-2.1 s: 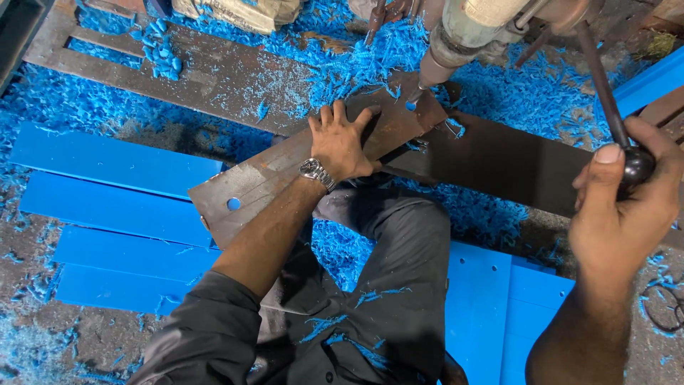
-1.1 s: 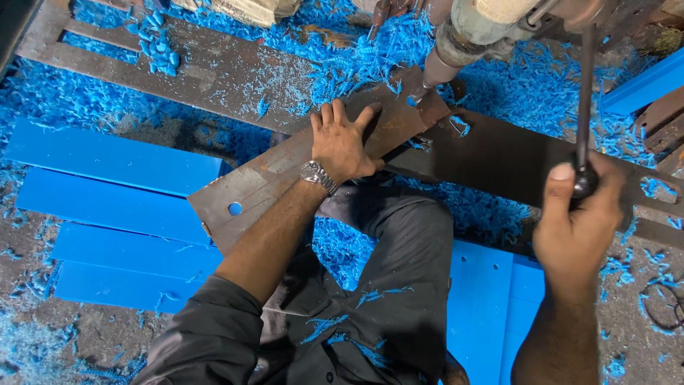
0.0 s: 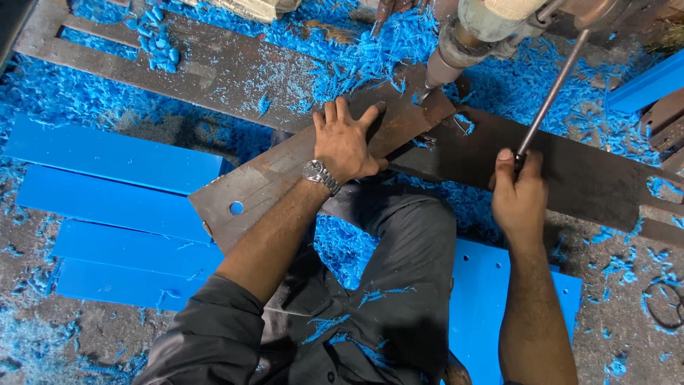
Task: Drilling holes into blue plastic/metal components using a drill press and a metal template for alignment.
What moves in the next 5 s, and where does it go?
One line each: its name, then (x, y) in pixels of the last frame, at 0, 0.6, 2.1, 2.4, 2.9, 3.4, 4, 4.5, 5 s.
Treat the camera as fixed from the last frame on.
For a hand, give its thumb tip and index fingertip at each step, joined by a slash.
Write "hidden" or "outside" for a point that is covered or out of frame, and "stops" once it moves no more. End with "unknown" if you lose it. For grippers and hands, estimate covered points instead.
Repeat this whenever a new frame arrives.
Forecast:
drill press feed handle with black knob: (552, 96) (551, 92) (548, 70) (545, 65) (548, 62) (556, 48) (573, 41) (601, 75) (592, 48)
right hand: (503, 150)/(510, 159) (503, 144)/(516, 148) (495, 108)/(517, 108) (495, 96)/(516, 96) (501, 78)/(520, 80) (512, 69)/(550, 50) (496, 43)/(509, 26) (627, 31)/(585, 46) (567, 59)/(562, 86)

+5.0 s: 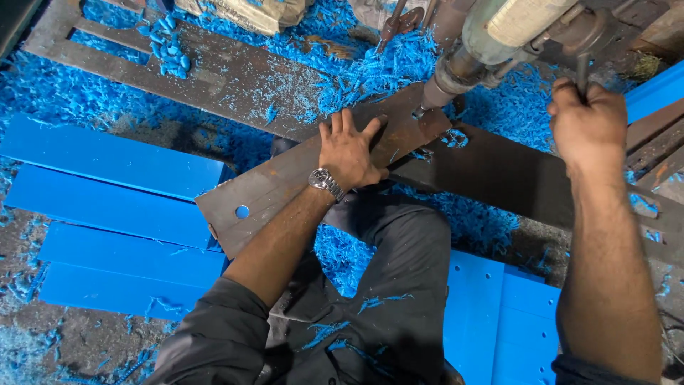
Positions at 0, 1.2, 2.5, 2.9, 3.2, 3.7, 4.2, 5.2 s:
rusty metal template stacked with blue plastic strips: (326, 170) (326, 168) (328, 165) (328, 162) (329, 164) (328, 167) (326, 174) (331, 296)
drill press feed handle with black knob: (582, 73) (573, 79) (556, 71) (558, 59) (557, 80) hidden hidden (506, 132)
left hand: (385, 177)/(383, 117) (386, 175)/(382, 114) (391, 165)/(382, 111) (390, 164)/(382, 109) (390, 168)/(383, 112) (391, 169)/(383, 113) (386, 183)/(381, 125) (391, 333)/(413, 285)
right hand: (560, 81)/(555, 105) (559, 90)/(552, 111) (549, 67)/(539, 87) (549, 53)/(543, 49) (539, 92)/(534, 112) unknown

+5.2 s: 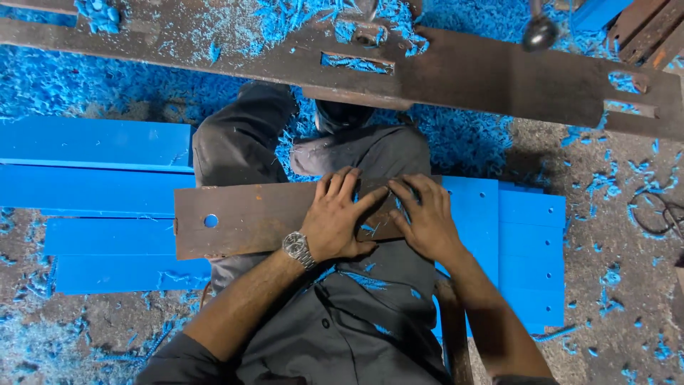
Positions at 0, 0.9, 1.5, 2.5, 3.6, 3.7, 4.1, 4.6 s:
rusty metal template stacked with blue plastic strips: (308, 217) (316, 209) (331, 82) (306, 189) (291, 191) (284, 191) (263, 158) (263, 153)
left hand: (373, 241)/(385, 188) (341, 248)/(343, 253) (321, 179)/(306, 139) (324, 216)/(305, 151) (302, 225)/(303, 156) (298, 224)/(296, 153) (279, 194)/(270, 121) (287, 185)/(266, 109)
right hand: (396, 209)/(399, 178) (271, 211)/(302, 192) (332, 167)/(365, 115) (369, 186)/(361, 177) (356, 185)/(349, 179) (348, 181)/(342, 174) (325, 144)/(321, 144) (324, 133)/(320, 137)

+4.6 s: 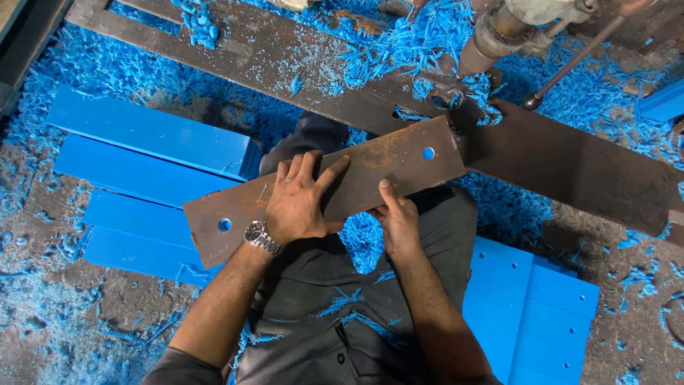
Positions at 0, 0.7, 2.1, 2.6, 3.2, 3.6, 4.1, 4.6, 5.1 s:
rusty metal template stacked with blue plastic strips: (325, 190) (324, 187) (347, 152) stops
drill press feed handle with black knob: (577, 60) (577, 60) (643, 29) (675, 109) (617, 111) (609, 109) (603, 99) (596, 98) (595, 94)
left hand: (343, 230)/(345, 156) (338, 229)/(348, 157) (393, 173)/(399, 107) (418, 158)/(416, 95) (418, 158)/(420, 94) stops
right hand: (387, 184)/(378, 182) (392, 191)/(381, 198) outside (667, 175)/(679, 158) (573, 168)/(584, 152) (552, 170)/(559, 161) (543, 152)/(541, 161) (536, 147)/(548, 154) (534, 138)/(548, 142)

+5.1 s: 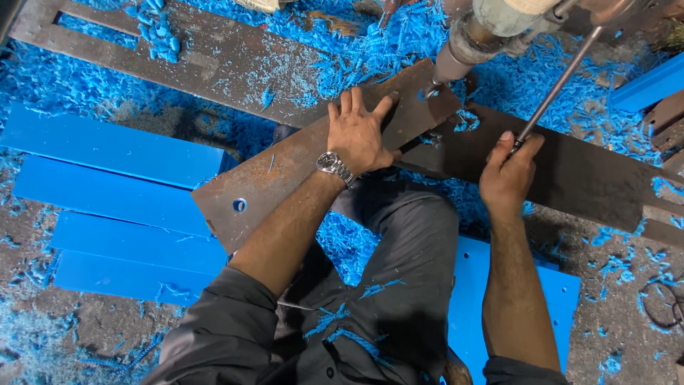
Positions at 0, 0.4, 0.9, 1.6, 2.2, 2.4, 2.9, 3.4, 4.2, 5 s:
drill press feed handle with black knob: (558, 88) (558, 85) (557, 80) (557, 73) (557, 68) (556, 64) (558, 51) (585, 40) (622, 42) (613, 50)
right hand: (504, 133)/(518, 136) (501, 131)/(518, 133) (500, 121)/(515, 124) (502, 108)/(522, 107) (505, 94)/(530, 93) (505, 90)/(526, 89) (514, 69)/(551, 60) (508, 48)/(527, 36) (596, 44)/(582, 70) (597, 59)/(577, 89)

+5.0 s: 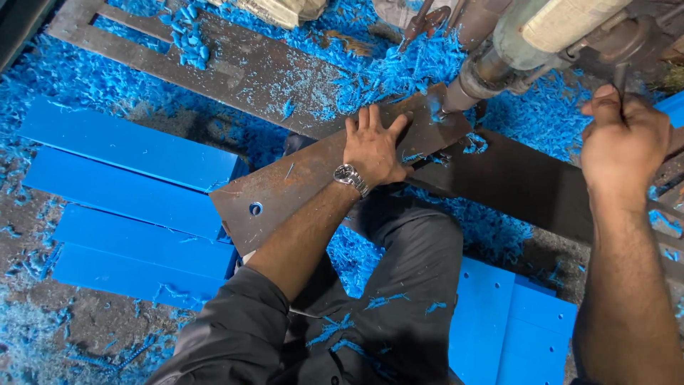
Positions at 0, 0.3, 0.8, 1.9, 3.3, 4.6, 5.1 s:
rusty metal template stacked with blue plastic strips: (340, 168) (343, 167) (342, 167) (346, 166) (345, 166) (319, 285) (328, 330)
drill press feed handle with black knob: (620, 83) (621, 82) (615, 84) (603, 82) outside (568, 138) (568, 138)
left hand: (410, 175)/(408, 112) (413, 173)/(408, 112) (411, 174)/(408, 114) (413, 172)/(414, 109) (415, 170)/(411, 109) (383, 317)/(412, 264) (381, 384)/(422, 334)
right hand: (605, 91)/(585, 117) (607, 88)/(584, 113) (598, 97)/(577, 113) (587, 94)/(572, 104) outside (454, 270)/(458, 266) (461, 335)/(465, 344)

